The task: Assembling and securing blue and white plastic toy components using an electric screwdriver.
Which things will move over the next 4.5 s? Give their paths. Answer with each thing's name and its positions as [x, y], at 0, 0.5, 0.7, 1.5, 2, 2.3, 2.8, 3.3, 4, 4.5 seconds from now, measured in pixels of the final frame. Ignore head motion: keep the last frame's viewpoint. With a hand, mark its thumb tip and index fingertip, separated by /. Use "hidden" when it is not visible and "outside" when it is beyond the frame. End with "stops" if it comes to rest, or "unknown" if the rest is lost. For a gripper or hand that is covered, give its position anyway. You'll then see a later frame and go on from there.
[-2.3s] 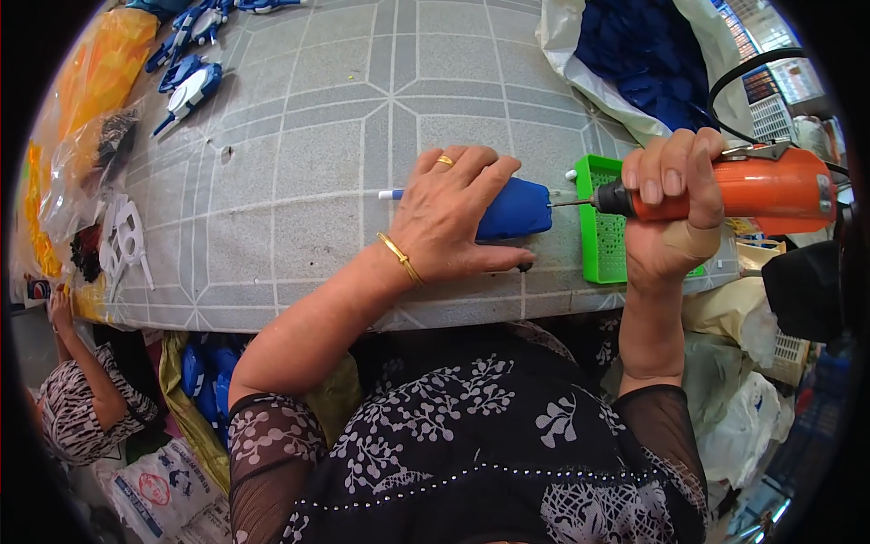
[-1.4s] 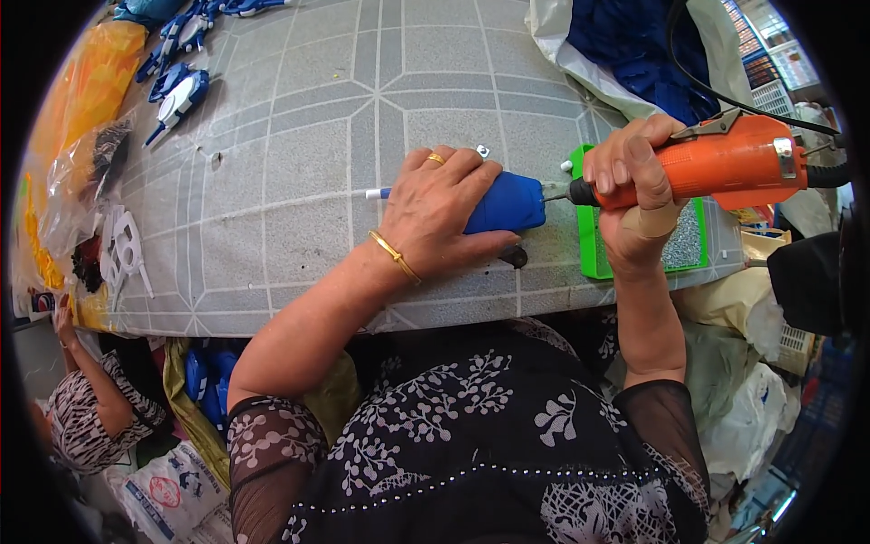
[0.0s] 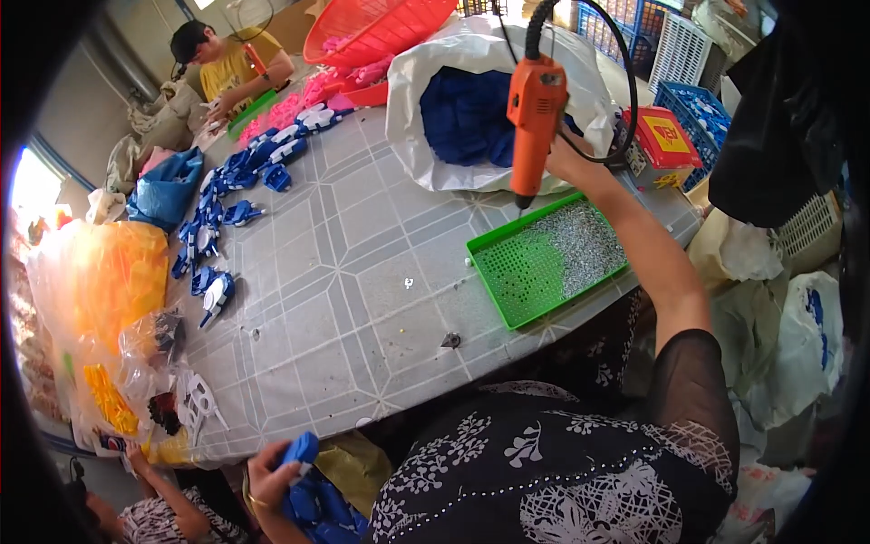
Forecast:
blue and white toy walkie-talkie: [298, 454] [332, 482] [298, 497] hidden hidden hidden hidden hidden hidden hidden
blue battery cover: hidden hidden hidden [504, 292] [374, 323] [388, 300] [416, 315] stops
yellow-green woven sack: [333, 490] [333, 490] [333, 490] [338, 496] [259, 490] stops
blue and white toy walkie-talkie: [276, 177] [276, 177] [276, 177] [276, 177] [276, 177] [276, 177] [276, 177] [276, 177] [268, 178] [264, 225]
left hand: [299, 464]/[291, 443] [344, 484]/[315, 479] [323, 483]/[297, 486] [238, 490]/[236, 491] [257, 427]/[234, 416] [412, 333]/[362, 290] [335, 289]/[316, 276] [309, 288]/[299, 284] [321, 290]/[304, 288] [320, 291]/[302, 287]
right hand: [540, 147]/[539, 127] [564, 108]/[560, 84] [584, 116]/[579, 95] [516, 286]/[509, 263] [382, 328]/[365, 285] [394, 302]/[388, 271] [410, 291]/[399, 271] [348, 198]/[346, 185] [284, 185]/[281, 167] [299, 223]/[288, 208]

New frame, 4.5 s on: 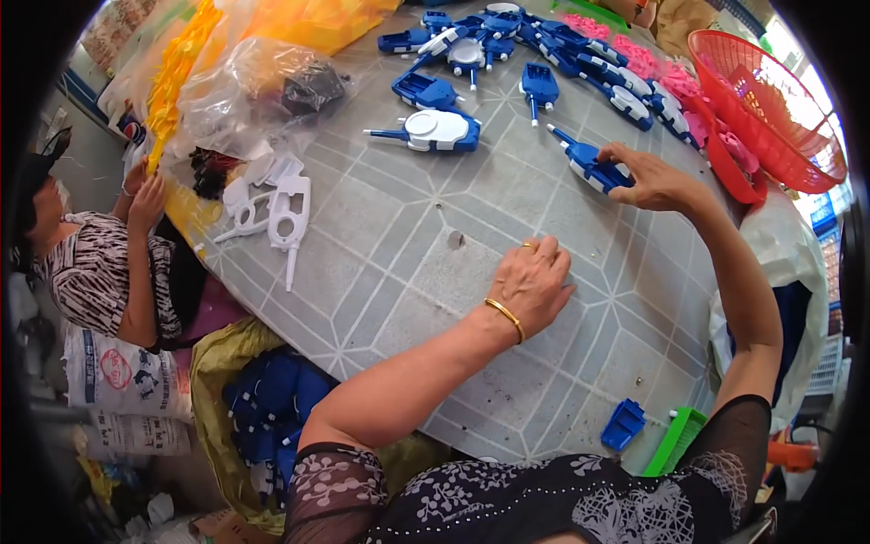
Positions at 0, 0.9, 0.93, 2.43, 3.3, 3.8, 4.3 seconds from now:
blue and white toy walkie-talkie: [598, 166] [612, 238] stops
blue and white toy walkie-talkie: [538, 84] [537, 151] [538, 158] [608, 165] [699, 110] [708, 105] [703, 102]
right hand: [611, 200]/[604, 164] [538, 177]/[533, 134] [542, 183]/[536, 140] [608, 189]/[611, 149] [693, 97]/[698, 112] [698, 91]/[702, 109] [706, 103]/[702, 102]

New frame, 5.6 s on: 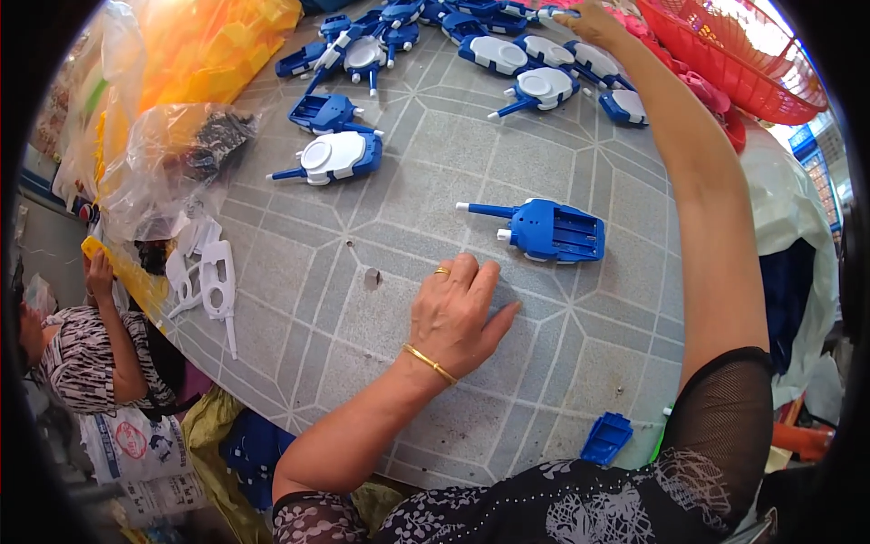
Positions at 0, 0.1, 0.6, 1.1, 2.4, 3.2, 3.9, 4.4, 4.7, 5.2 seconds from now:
left hand: [507, 308]/[496, 273] [507, 308]/[494, 273] [520, 305]/[504, 275] [513, 303]/[493, 279] [527, 303]/[510, 281] [528, 290]/[529, 275] [485, 268]/[473, 245] [483, 250]/[472, 236] [476, 242]/[462, 220] [456, 216]/[446, 198]
right hand: [560, 25]/[566, 16] [529, 32]/[532, 21] [518, 22]/[539, 14] outside outside [492, 34]/[491, 5] [546, 342]/[560, 319] [687, 495]/[696, 496] [697, 483]/[714, 487] [734, 448]/[751, 453]

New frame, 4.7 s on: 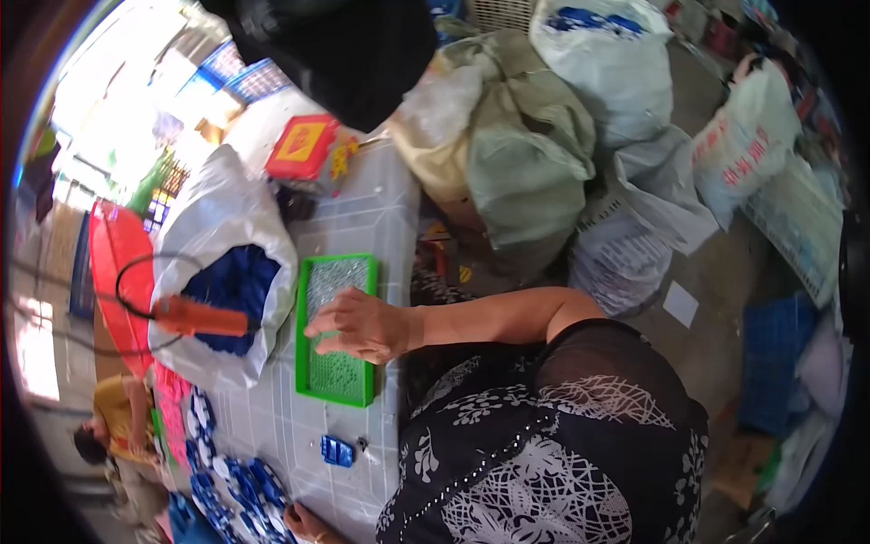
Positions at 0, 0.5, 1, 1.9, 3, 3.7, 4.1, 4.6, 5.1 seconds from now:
left hand: [296, 488]/[291, 491] [289, 495]/[284, 497] [290, 498]/[288, 501] [300, 526]/[296, 529] [332, 529]/[319, 525] [414, 493]/[384, 488] [409, 475]/[370, 470] [419, 467]/[372, 463] [421, 482]/[378, 469]
right hand: [356, 335]/[335, 337] [347, 250]/[334, 233] [404, 211]/[394, 197] [503, 354]/[499, 353] [470, 341]/[462, 336] [444, 340]/[431, 333] [425, 331]/[409, 326] [261, 229]/[242, 193] [301, 193]/[278, 188]

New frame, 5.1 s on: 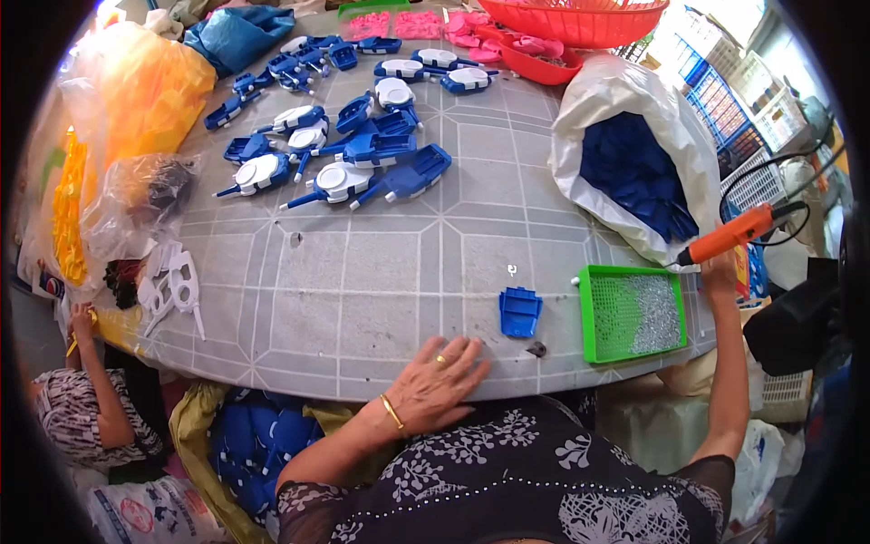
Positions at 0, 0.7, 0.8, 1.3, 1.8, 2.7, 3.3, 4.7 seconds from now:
left hand: [468, 411]/[487, 363] [456, 395]/[477, 364] [451, 392]/[473, 365] [461, 380]/[473, 361] [452, 385]/[472, 360] [473, 383]/[482, 343] [428, 305]/[440, 288] [435, 288]/[448, 278]
right hand: [709, 255]/[716, 234] [534, 72]/[537, 63] [527, 76]/[531, 63] [529, 89]/[531, 83] [534, 69]/[534, 72] [404, 238]/[382, 236] [347, 62]/[322, 56] [336, 32]/[343, 30]

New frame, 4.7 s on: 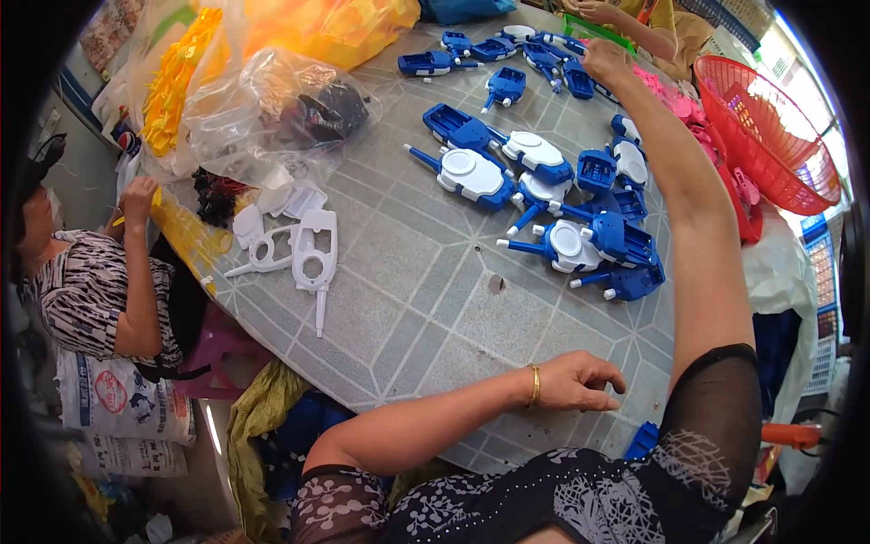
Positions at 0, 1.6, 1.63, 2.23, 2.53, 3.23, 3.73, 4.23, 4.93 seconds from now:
blue and white toy walkie-talkie: [560, 44] [563, 48] [562, 50] [596, 65] [646, 81] [638, 166] hidden hidden hidden
blue and white toy walkie-talkie: hidden hidden hidden hidden hidden [556, 95] [560, 100] [567, 160] hidden
left hand: [615, 408]/[618, 394] [614, 405]/[617, 393] [613, 405]/[617, 392] [611, 406]/[615, 391] [607, 407]/[613, 391] [608, 409]/[616, 393] [615, 409]/[620, 395] [605, 403]/[610, 381] [554, 386]/[552, 366]
right hand: [590, 54]/[593, 55] [583, 45]/[584, 44] [582, 46]/[584, 44] [629, 54]/[636, 54] [663, 76]/[667, 74] [674, 182]/[674, 172] [546, 96]/[545, 84] [564, 155]/[568, 159] [466, 68]/[483, 55]

